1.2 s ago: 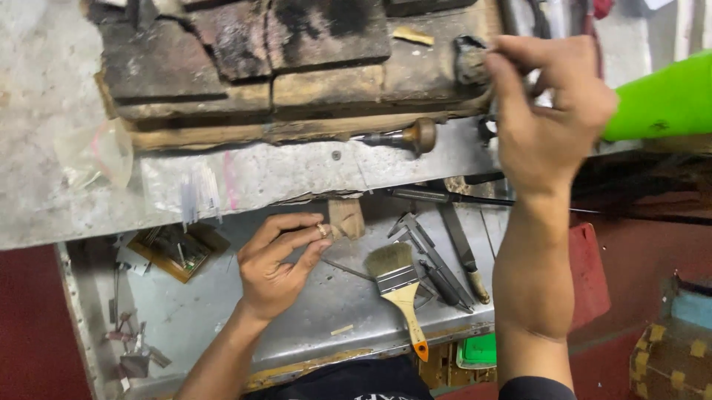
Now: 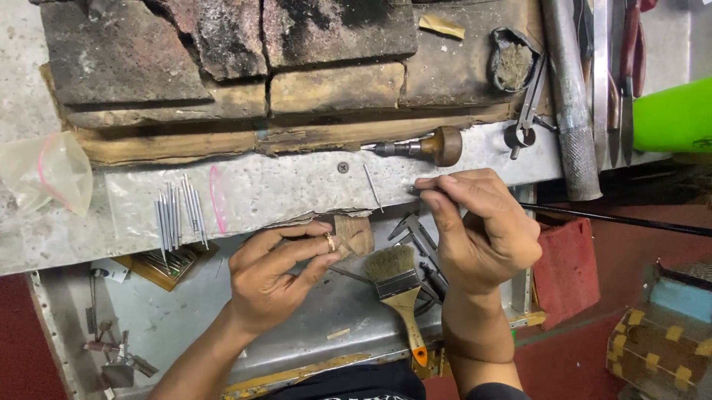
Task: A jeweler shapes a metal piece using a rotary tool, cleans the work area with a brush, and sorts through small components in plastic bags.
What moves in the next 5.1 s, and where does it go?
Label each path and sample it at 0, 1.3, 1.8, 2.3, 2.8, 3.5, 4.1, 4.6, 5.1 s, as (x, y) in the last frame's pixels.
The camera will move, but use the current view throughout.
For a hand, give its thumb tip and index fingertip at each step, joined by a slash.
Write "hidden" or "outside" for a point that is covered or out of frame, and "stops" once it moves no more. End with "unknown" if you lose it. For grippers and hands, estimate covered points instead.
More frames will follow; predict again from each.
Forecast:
thin metal pick: (418, 190) (513, 180) (412, 186) (417, 191) (369, 252) (354, 249) stops
right hand: (427, 185)/(440, 183) (485, 161)/(508, 157) (421, 180)/(436, 179) (430, 187)/(443, 183) (387, 253)/(394, 248) (360, 252)/(368, 247) stops

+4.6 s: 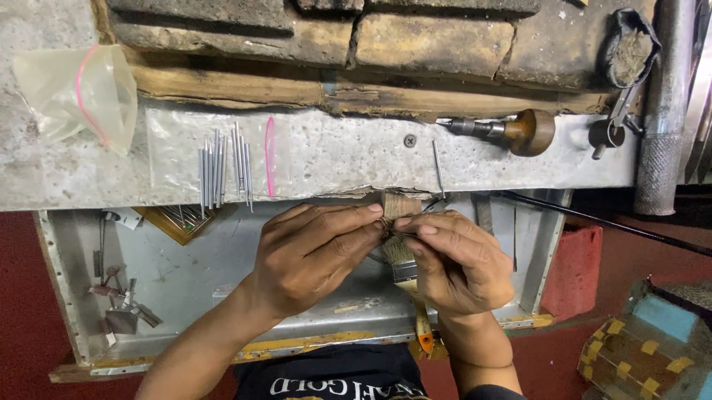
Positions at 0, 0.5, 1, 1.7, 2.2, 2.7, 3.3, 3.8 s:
small gold ring: (386, 227) (386, 226) (398, 269) (401, 297) stops
left hand: (374, 233)/(384, 228) (372, 232)/(383, 228) (390, 287)/(394, 267) (392, 300)/(401, 281) (393, 288)/(404, 273) stops
right hand: (408, 239)/(416, 233) (409, 235)/(418, 233) (433, 266)/(431, 273) (414, 293)/(419, 283) (412, 296)/(416, 287) (398, 301)/(412, 294) (399, 307)/(404, 305) (399, 310)/(411, 304)

